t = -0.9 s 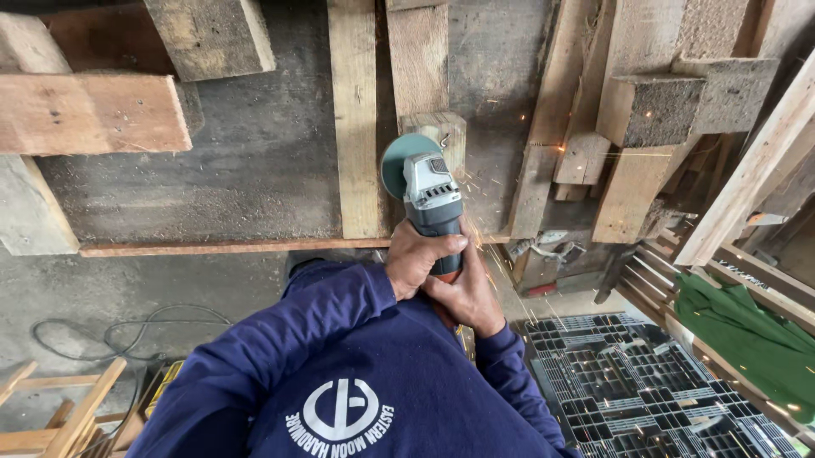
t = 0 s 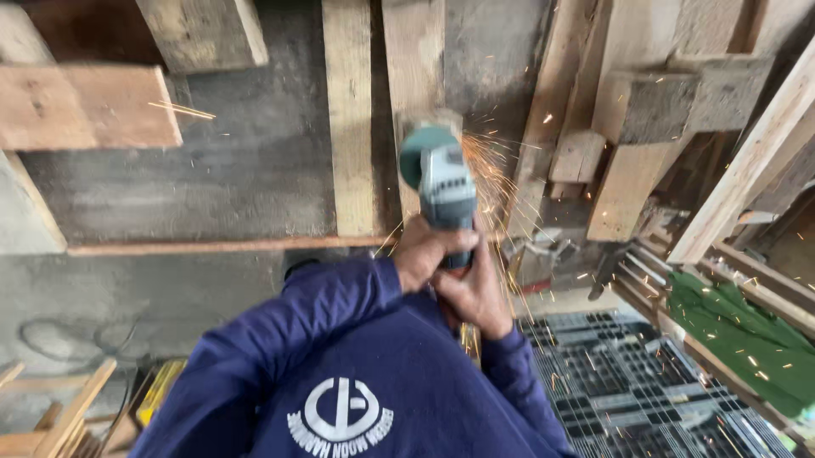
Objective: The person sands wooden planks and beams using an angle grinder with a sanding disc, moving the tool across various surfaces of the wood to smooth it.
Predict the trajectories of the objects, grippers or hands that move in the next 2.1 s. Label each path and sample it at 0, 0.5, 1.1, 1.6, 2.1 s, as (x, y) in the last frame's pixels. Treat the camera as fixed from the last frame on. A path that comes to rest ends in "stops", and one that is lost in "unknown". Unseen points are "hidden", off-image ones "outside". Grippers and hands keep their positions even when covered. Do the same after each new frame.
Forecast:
angle grinder with green disc: (446, 195) (449, 199) (449, 197) (452, 180) (448, 215)

